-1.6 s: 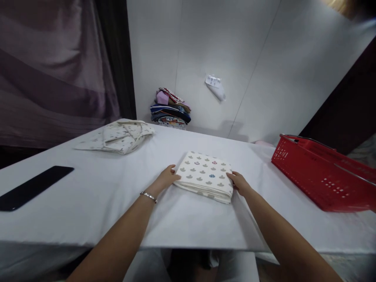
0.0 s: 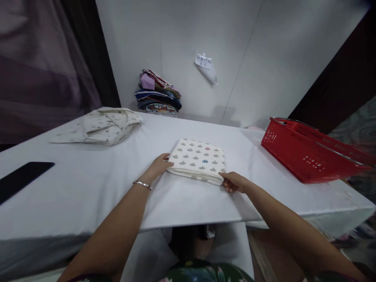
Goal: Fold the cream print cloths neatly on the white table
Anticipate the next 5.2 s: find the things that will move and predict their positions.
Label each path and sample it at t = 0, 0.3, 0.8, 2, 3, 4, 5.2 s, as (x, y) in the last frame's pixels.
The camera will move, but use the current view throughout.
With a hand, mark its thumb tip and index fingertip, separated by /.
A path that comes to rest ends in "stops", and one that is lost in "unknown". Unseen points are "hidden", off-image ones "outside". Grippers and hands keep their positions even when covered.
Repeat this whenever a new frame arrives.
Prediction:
folded cream print cloth: (197, 160) (198, 160) (200, 162) (199, 162) (198, 162) (207, 160) (209, 160)
left hand: (174, 164)/(171, 155) (175, 164)/(173, 156) (177, 171)/(174, 159) (176, 171)/(176, 161) (179, 168)/(176, 160) (187, 165)/(179, 163) (182, 157)/(180, 153)
right hand: (218, 174)/(223, 182) (221, 171)/(226, 177) (221, 167)/(224, 166) (175, 151)/(178, 143) (205, 151)/(207, 145) (222, 152)/(223, 149) (188, 179)/(187, 163)

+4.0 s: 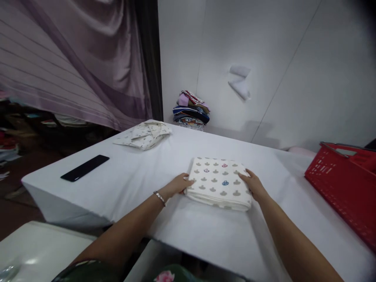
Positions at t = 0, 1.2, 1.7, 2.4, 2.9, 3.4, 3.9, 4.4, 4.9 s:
left hand: (195, 181)/(190, 177) (195, 171)/(195, 167) (193, 170)/(195, 167) (200, 143)/(203, 146) (199, 162)/(193, 160) (203, 164)/(197, 158) (203, 166)/(197, 158) (204, 196)/(205, 191) (203, 196)/(203, 191)
right hand: (238, 176)/(242, 172) (193, 197)/(197, 179) (193, 203)/(194, 182) (191, 203)/(195, 183) (189, 203)/(194, 183) (190, 200)/(191, 186) (222, 201)/(217, 192) (250, 205)/(250, 196) (251, 202)/(249, 191)

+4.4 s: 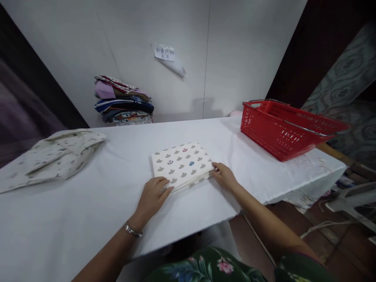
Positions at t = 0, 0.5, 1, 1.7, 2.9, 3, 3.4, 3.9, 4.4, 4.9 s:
left hand: (171, 188)/(171, 183) (171, 189)/(170, 184) (170, 189)/(169, 184) (167, 193)/(169, 190) (173, 164)/(165, 158) (173, 165)/(165, 158) (173, 163)/(165, 157) (168, 157)/(161, 153) (157, 180)/(156, 186) (164, 188)/(158, 197)
right hand: (213, 172)/(211, 165) (213, 170)/(209, 162) (214, 172)/(213, 169) (207, 180)/(202, 168) (187, 160)/(190, 151) (183, 156)/(186, 146) (185, 154)/(188, 146) (186, 153)/(189, 146) (207, 161)/(210, 156) (208, 164)/(212, 158)

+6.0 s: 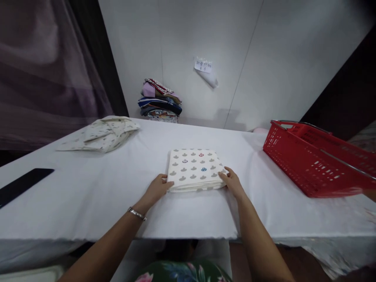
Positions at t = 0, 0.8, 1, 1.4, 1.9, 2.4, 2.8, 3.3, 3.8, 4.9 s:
folded cream print cloth: (195, 168) (196, 169) (195, 169) (195, 169) (197, 169) (196, 171) (187, 160) (186, 164) stops
left hand: (174, 182)/(169, 179) (187, 177)/(183, 165) (185, 178)/(182, 166) (186, 177)/(182, 167) (179, 168)/(175, 163) (179, 164)/(175, 167) (173, 148)/(170, 146) (177, 150)/(175, 146) (199, 186)/(201, 176) (199, 188)/(201, 177)
right hand: (220, 172)/(224, 167) (219, 176)/(225, 167) (219, 175)/(226, 167) (218, 162)/(223, 159) (216, 158)/(221, 155) (217, 159)/(221, 154) (212, 159)/(218, 154) (209, 161)/(216, 157) (211, 163)/(214, 155) (212, 159)/(210, 154)

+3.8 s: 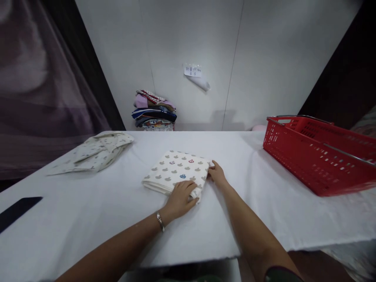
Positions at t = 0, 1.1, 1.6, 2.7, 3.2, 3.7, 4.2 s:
left hand: (196, 199)/(198, 187) (197, 201)/(198, 188) (197, 200)/(199, 186) (186, 199)/(188, 192) (191, 208)/(195, 203) (191, 203)/(193, 200) (172, 206)/(174, 205)
right hand: (209, 170)/(212, 161) (210, 165)/(208, 160) (212, 166)/(209, 161) (196, 202)/(190, 195) (198, 198)/(191, 193) (198, 195)/(190, 190) (200, 203)/(191, 198)

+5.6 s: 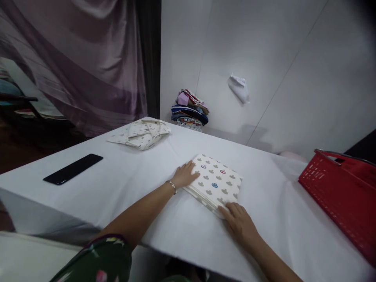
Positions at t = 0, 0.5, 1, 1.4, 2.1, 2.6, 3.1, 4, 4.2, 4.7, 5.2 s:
left hand: (199, 174)/(197, 165) (198, 175)/(195, 165) (207, 167)/(203, 159) (207, 166)/(204, 158) (189, 173)/(188, 167) (195, 188)/(197, 184) (196, 186)/(197, 188) (195, 188)/(197, 188) (195, 189)/(198, 187) (195, 188)/(197, 188) (189, 187)/(193, 183)
right hand: (232, 218)/(219, 209) (219, 178)/(220, 170) (218, 177)/(223, 170) (218, 177)/(223, 170) (226, 183)/(224, 179) (222, 206)/(219, 202) (223, 205)/(219, 205) (220, 212)/(217, 206) (222, 209)/(218, 205) (220, 211)/(217, 206) (222, 216)/(217, 204)

